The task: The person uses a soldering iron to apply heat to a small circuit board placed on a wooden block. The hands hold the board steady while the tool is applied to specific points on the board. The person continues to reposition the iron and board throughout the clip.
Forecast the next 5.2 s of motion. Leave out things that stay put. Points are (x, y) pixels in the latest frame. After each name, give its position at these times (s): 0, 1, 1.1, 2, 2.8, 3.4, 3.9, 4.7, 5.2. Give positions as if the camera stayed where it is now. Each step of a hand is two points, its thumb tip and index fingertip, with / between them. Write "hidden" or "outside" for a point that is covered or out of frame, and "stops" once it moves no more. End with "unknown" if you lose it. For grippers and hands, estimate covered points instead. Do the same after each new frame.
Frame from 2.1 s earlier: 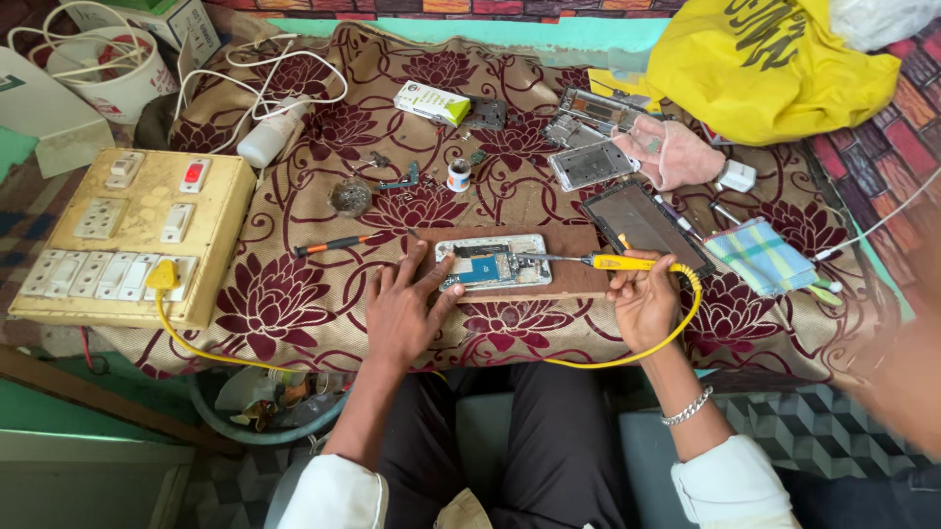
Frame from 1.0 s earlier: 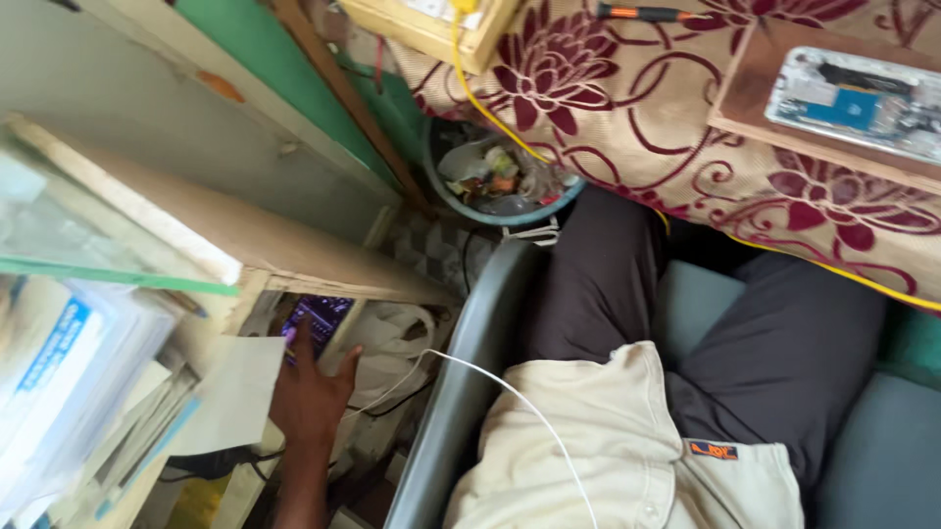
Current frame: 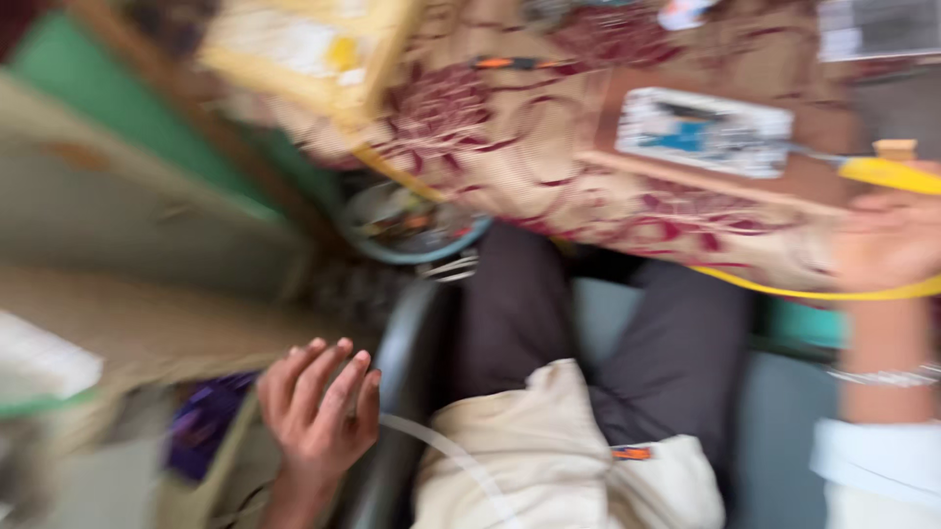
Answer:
left hand: (380, 366)/(368, 348) (684, 177)/(689, 122) (684, 179)/(690, 123) (682, 180)/(686, 138) stops

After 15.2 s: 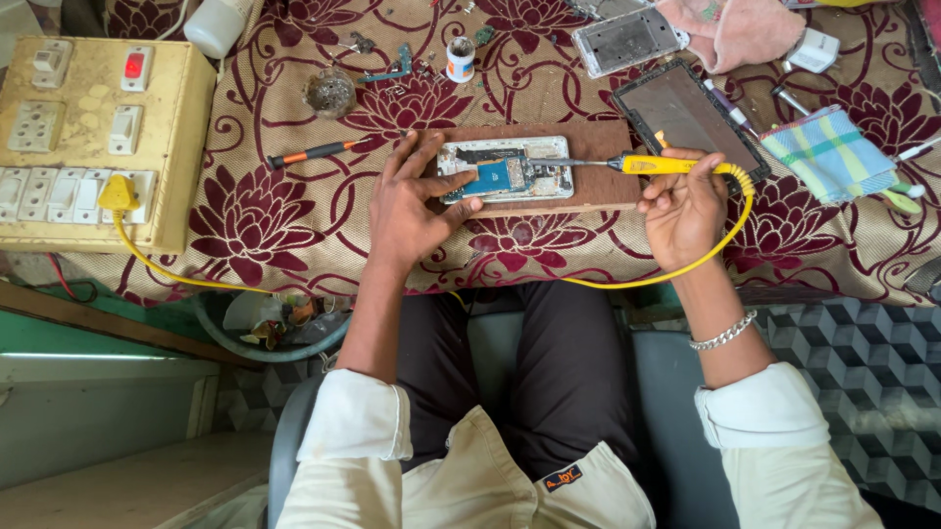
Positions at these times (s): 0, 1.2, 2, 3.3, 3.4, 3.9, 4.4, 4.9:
left hand: (483, 212)/(471, 176) (482, 216)/(471, 177) (432, 172)/(426, 149) (383, 189)/(396, 184) (384, 190)/(397, 184) (393, 182)/(405, 178) (431, 178)/(421, 156) (465, 199)/(449, 159)

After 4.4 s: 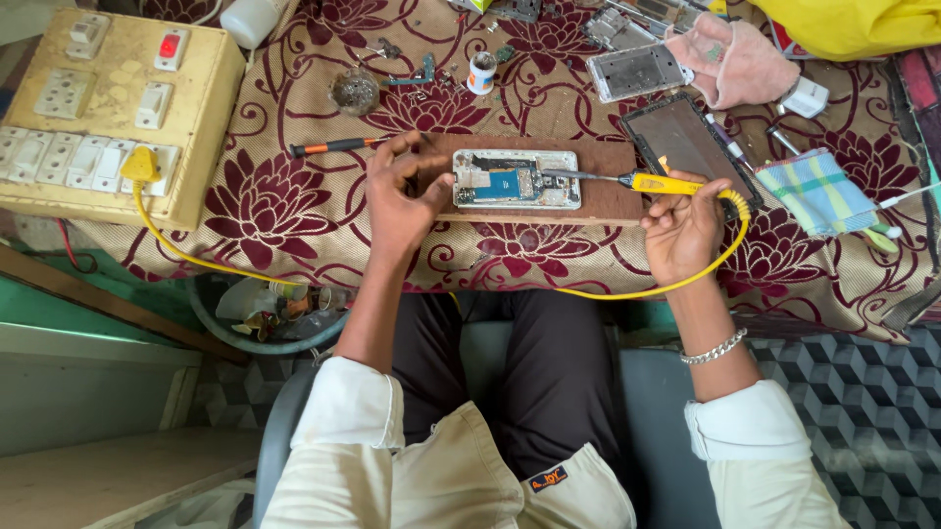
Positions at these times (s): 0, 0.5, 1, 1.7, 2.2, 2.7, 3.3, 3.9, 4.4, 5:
left hand: (450, 183)/(442, 161) (479, 206)/(466, 167) (476, 203)/(471, 176) stops
right hand: (731, 183)/(677, 178) (726, 183)/(675, 180) (724, 182)/(672, 179) (713, 178)/(671, 179) (702, 175)/(668, 182) (712, 175)/(673, 182) (704, 174)/(668, 183) (699, 173)/(668, 180) (710, 178)/(670, 177) (716, 181)/(671, 175)

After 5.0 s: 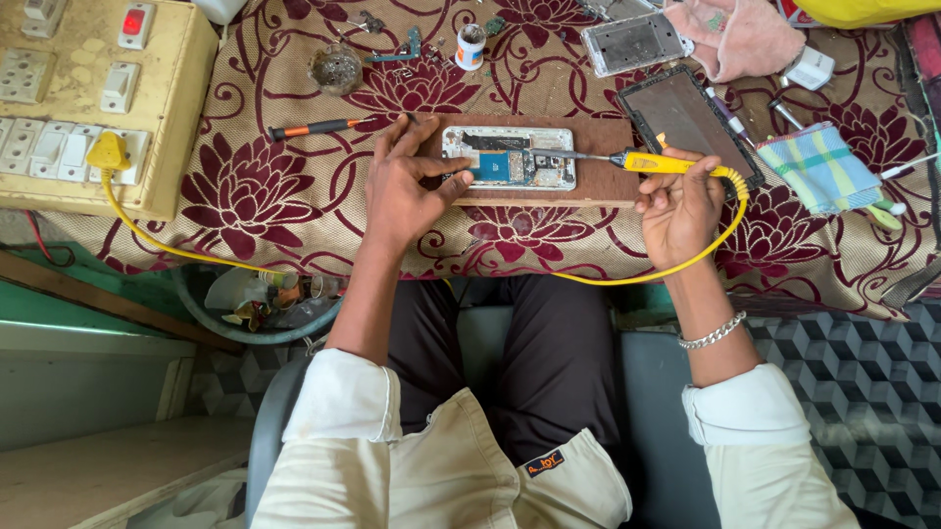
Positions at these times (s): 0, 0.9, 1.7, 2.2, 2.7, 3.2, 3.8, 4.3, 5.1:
yellow soldering iron: (644, 162) (641, 163) (637, 162) (632, 163) stops
right hand: (719, 159)/(671, 153) (720, 160)/(671, 153) (715, 157)/(668, 152) (699, 154)/(664, 156) (693, 161)/(663, 158) (694, 163)/(666, 157) (687, 166)/(658, 161) (692, 168)/(660, 162) (705, 164)/(669, 159)

